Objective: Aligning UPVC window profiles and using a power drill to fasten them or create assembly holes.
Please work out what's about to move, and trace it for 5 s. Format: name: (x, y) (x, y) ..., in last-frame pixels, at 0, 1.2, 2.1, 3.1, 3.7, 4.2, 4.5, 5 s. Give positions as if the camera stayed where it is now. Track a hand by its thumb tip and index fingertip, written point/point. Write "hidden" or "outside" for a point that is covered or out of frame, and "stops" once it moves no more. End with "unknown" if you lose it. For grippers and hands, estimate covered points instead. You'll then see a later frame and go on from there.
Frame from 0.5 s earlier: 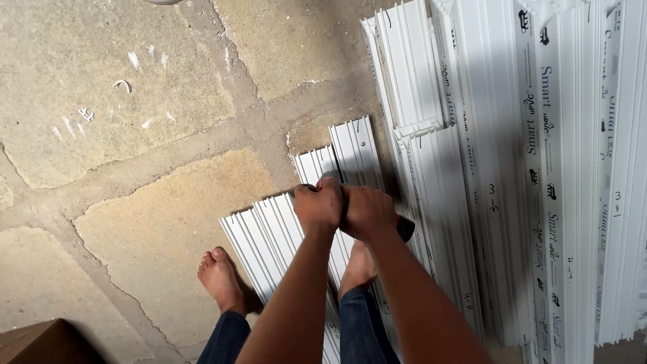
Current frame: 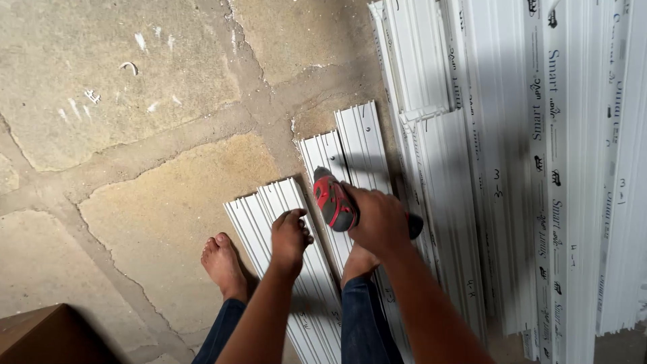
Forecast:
red and black cordless drill: (336, 203) (326, 267) (362, 311) (310, 363) (292, 249) (296, 235) stops
small metal screw: hidden (273, 228) (269, 264) hidden (292, 199) (297, 189) stops
left hand: (294, 212)/(304, 216) (265, 215)/(276, 221) (246, 239)/(263, 246) (232, 264)/(242, 275) (283, 194)/(290, 196) (290, 187)/(297, 186) stops
right hand: (349, 221)/(342, 187) (312, 295)/(310, 269) (353, 361)/(339, 318) outside (291, 269)/(311, 223) (287, 254)/(313, 215) stops

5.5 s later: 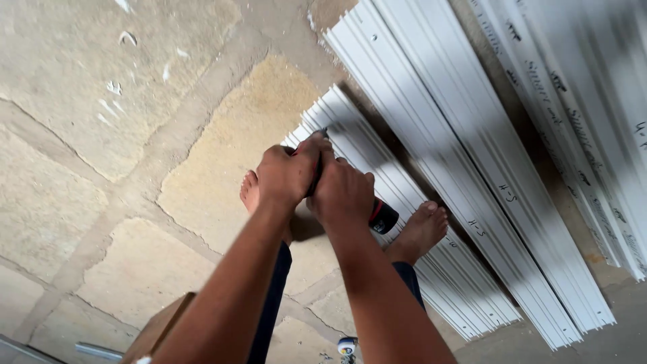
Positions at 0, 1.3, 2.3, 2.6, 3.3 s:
red and black cordless drill: (315, 172) (310, 184) stops
left hand: (314, 137)/(295, 162) (311, 170)/(297, 178) (314, 168)/(305, 180) stops
right hand: (317, 191)/(328, 140) (321, 197)/(327, 154) (319, 201)/(329, 152) stops

